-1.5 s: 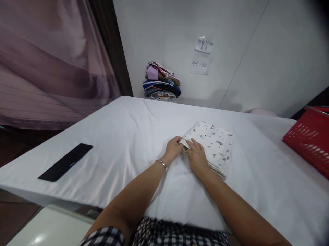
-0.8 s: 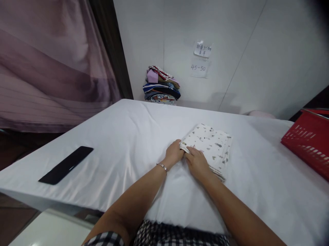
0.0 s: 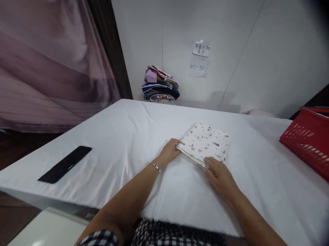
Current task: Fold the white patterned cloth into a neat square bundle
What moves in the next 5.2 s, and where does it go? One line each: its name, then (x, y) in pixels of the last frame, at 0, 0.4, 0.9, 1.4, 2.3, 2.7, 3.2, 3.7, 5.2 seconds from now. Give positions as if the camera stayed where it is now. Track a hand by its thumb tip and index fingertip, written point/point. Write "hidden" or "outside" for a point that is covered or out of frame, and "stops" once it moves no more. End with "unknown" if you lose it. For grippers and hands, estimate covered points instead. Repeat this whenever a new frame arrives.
folded white patterned cloth: (205, 145) (205, 143) (205, 142) (206, 142) (204, 141) (203, 143) (190, 139) (193, 136) (189, 139)
left hand: (179, 151)/(183, 144) (179, 148)/(182, 146) (180, 150)/(182, 147) (179, 149)/(183, 147) (178, 149)/(180, 148) (180, 147)/(179, 139) (168, 127)/(165, 121) (190, 159)/(194, 151) (215, 157)/(217, 156)
right hand: (206, 168)/(204, 160) (192, 154)/(190, 154) (194, 156)/(188, 151) (196, 157)/(189, 150) (202, 166)/(196, 157) (212, 169)/(207, 157) (219, 159)/(218, 153) (221, 138)/(220, 141) (219, 160)/(217, 155)

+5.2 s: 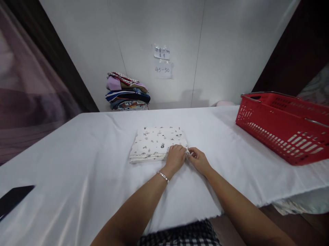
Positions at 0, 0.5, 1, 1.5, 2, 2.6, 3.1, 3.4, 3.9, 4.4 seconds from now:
left hand: (185, 154)/(187, 153) (183, 159)/(184, 160) (192, 164)/(192, 157) (191, 157)/(189, 157) (188, 154)/(188, 156) (188, 154)/(187, 156) (190, 156)/(190, 160) (191, 155)/(190, 159) (184, 157)/(181, 160) (123, 157)/(124, 161)

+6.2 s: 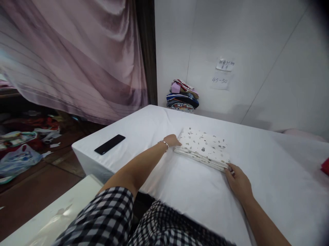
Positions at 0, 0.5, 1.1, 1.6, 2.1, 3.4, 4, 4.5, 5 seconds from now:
right hand: (226, 169)/(226, 164) (226, 169)/(226, 165) (226, 169)/(226, 164) (227, 169)/(226, 164) (228, 169)/(226, 164) (188, 138)/(187, 133) (182, 128)/(183, 126) (184, 129)/(186, 129) (185, 128)/(188, 128)

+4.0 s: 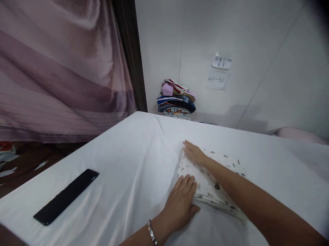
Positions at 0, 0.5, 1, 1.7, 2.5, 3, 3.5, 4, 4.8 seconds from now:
folded white patterned cloth: (211, 180) (208, 177) (207, 175) (212, 171) (212, 171) (211, 169) (214, 169) (220, 173) (219, 172)
left hand: (200, 209)/(199, 184) (197, 208)/(199, 184) (194, 202)/(197, 179) (194, 195)/(196, 179) (210, 203)/(215, 186) (209, 200)/(214, 188) (226, 206)/(229, 191) (232, 203)/(233, 196) (227, 192)/(223, 196)
right hand: (184, 149)/(183, 143) (186, 149)/(187, 147) (187, 146)/(189, 143) (225, 206)/(218, 186) (245, 166)/(242, 157) (243, 157)/(237, 155) (245, 164)/(241, 156) (270, 208)/(261, 202) (248, 206)/(242, 203)

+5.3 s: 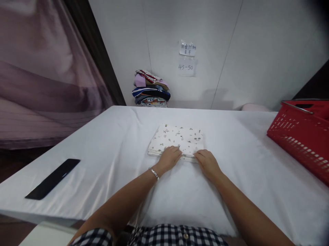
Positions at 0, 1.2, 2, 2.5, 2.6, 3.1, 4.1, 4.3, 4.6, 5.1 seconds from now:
left hand: (181, 155)/(181, 155) (148, 148)/(150, 150) (149, 151)/(148, 153) (148, 151)/(149, 153) (148, 151)/(149, 153) (147, 150)/(149, 153) (148, 150)/(149, 153) (147, 150)/(147, 154) (152, 152)/(149, 155) (152, 149)/(149, 149)
right hand: (197, 157)/(193, 156) (161, 152)/(159, 152) (153, 150)/(151, 151) (152, 151)/(151, 151) (152, 150)/(151, 151) (151, 152)/(151, 152) (152, 152)/(152, 151) (153, 150)/(153, 150) stops

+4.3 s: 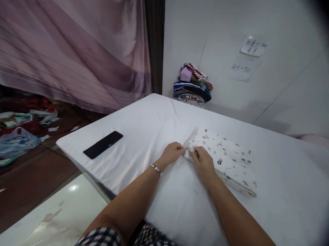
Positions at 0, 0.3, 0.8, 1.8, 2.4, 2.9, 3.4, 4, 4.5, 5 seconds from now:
folded white patterned cloth: (223, 158) (223, 157) (223, 157) (224, 156) (225, 157) (224, 157) (220, 157) (217, 154) (218, 157) (218, 157)
left hand: (187, 150)/(184, 153) (190, 154)/(185, 156) (190, 151)/(186, 149) (185, 147)/(186, 140) (188, 153)/(187, 152) (191, 151)/(187, 149) (191, 147)/(186, 143) (189, 149)/(186, 144) (190, 151)/(186, 145) (189, 151)/(186, 147)
right hand: (194, 153)/(192, 152) (194, 153)/(192, 151) (196, 152)/(193, 150) (195, 153)/(193, 148) (198, 151)/(197, 146) (198, 151)/(195, 145) (193, 153)/(189, 149) (231, 187)/(225, 175) (259, 187)/(256, 195) (247, 183)/(252, 193)

